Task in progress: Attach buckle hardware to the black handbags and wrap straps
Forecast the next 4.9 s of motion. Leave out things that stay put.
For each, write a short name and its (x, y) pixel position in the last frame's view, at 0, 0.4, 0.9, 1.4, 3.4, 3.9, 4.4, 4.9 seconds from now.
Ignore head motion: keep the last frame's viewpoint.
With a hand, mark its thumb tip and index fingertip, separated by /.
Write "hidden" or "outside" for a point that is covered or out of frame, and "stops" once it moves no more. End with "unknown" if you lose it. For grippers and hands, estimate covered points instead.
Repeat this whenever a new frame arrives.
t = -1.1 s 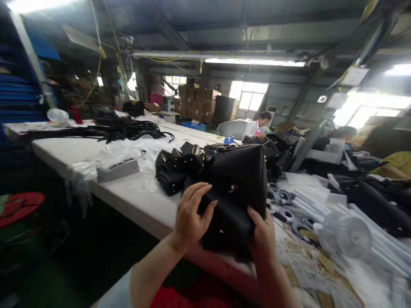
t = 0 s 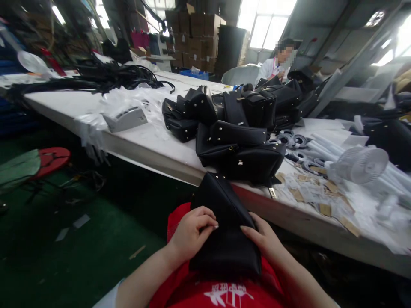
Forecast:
black handbag: (225, 227) (227, 212) (214, 207) (203, 199) (196, 208) stops
small scraps of protective film: hidden hidden hidden (208, 202) hidden hidden (164, 195) (170, 183)
left hand: (214, 225)/(218, 230) (183, 188)/(187, 185) (187, 197)/(189, 199) (211, 204)/(214, 202) unknown
right hand: (241, 226)/(238, 218) (256, 217)/(240, 202) (240, 189)/(229, 189) (218, 216)/(215, 192) (211, 233)/(203, 212) stops

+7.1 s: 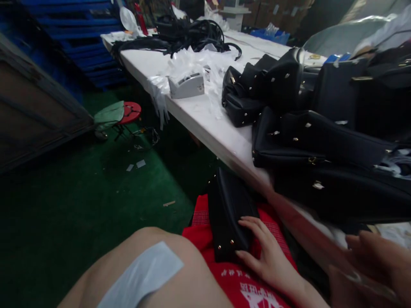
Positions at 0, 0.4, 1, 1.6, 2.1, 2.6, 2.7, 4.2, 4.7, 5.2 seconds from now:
black handbag: (231, 212) (230, 213) (232, 203) (234, 212) (230, 211) (234, 204) (236, 212) (246, 233) outside (382, 236)
right hand: (243, 252)/(240, 225) (239, 259)/(240, 223) (244, 244)/(244, 224) (245, 233)/(243, 219) (239, 238)/(240, 221) (242, 231)/(242, 218) (245, 213)/(249, 204) (311, 305)/(294, 283) outside outside

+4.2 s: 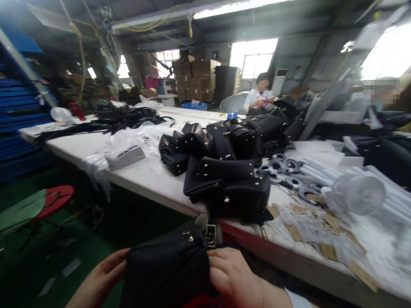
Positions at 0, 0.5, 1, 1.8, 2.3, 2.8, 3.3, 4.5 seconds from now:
black handbag: (168, 269) (245, 199) (215, 222) (188, 301) (198, 287) (199, 275) (203, 269) (206, 263)
small scraps of protective film: hidden hidden hidden (189, 263) hidden hidden hidden (201, 261)
right hand: (200, 292)/(201, 287) (260, 220)/(256, 199) (243, 261)/(241, 262) outside/(192, 300) (208, 285)/(213, 274) (212, 269)/(207, 257) (210, 265)/(202, 262) (209, 265)/(204, 268)

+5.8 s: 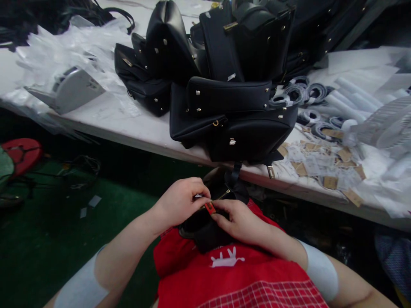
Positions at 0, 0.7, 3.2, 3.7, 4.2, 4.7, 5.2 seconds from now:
black handbag: (209, 218) (213, 216) (317, 72) stops
black handbag: (249, 139) (249, 139) (247, 142) (286, 188) (230, 206) (231, 206) (225, 208)
left hand: (207, 199)/(209, 203) (202, 227)/(201, 231) (123, 213)/(116, 221) (130, 197)/(132, 220) (205, 195)/(211, 195) (226, 213)/(227, 213) (213, 203)/(207, 206)
right hand: (215, 216)/(205, 213) (216, 218)/(209, 216) (262, 147)/(301, 107) (327, 180)/(321, 139) (248, 198)/(240, 176) (246, 203)/(232, 181) (245, 204)/(232, 182)

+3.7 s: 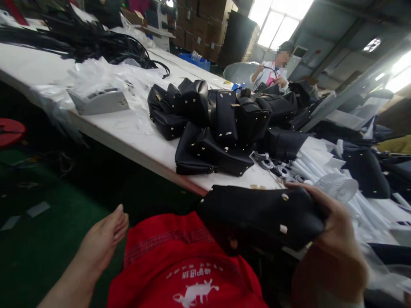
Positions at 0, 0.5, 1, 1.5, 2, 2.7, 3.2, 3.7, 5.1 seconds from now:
black handbag: (260, 218) (213, 232) (215, 231) (210, 231) (208, 236) (224, 227) (221, 225) (220, 225) (220, 221)
small scraps of protective film: hidden hidden hidden hidden (200, 214) hidden hidden hidden (176, 272)
left hand: (128, 204)/(119, 228) (198, 215)/(201, 216) (211, 235)/(212, 236) (205, 221)/(199, 224) (213, 218)/(210, 219) (194, 229)/(196, 227) (205, 238)/(206, 241) (202, 239)/(201, 241) (187, 269)/(177, 281)
right hand: (284, 213)/(281, 186) (231, 226)/(227, 205) (228, 231)/(221, 207) (228, 232)/(220, 208) (225, 237)/(218, 212) (245, 225)/(244, 203) (241, 227)/(242, 203) (237, 229)/(237, 205) (237, 220)/(238, 204)

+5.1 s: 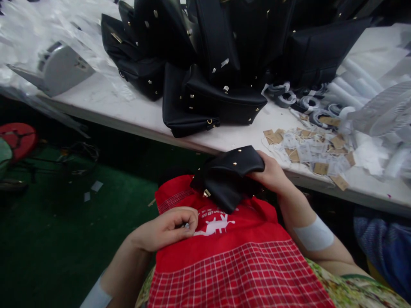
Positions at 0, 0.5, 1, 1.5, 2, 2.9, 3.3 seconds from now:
black handbag: (228, 177) (233, 173) (233, 184) (236, 187) stops
small scraps of protective film: (187, 227) (182, 189) (179, 184) (177, 179) (174, 174) hidden hidden
left hand: (197, 224)/(190, 232) (186, 186)/(188, 184) (189, 167)/(193, 171) (194, 178)/(193, 178) (180, 172)/(180, 176) (194, 167)/(194, 170) (193, 170)/(195, 172)
right hand: (246, 173)/(246, 156) (256, 173)/(257, 155) (265, 182)/(264, 178) (269, 182)/(265, 180) unknown

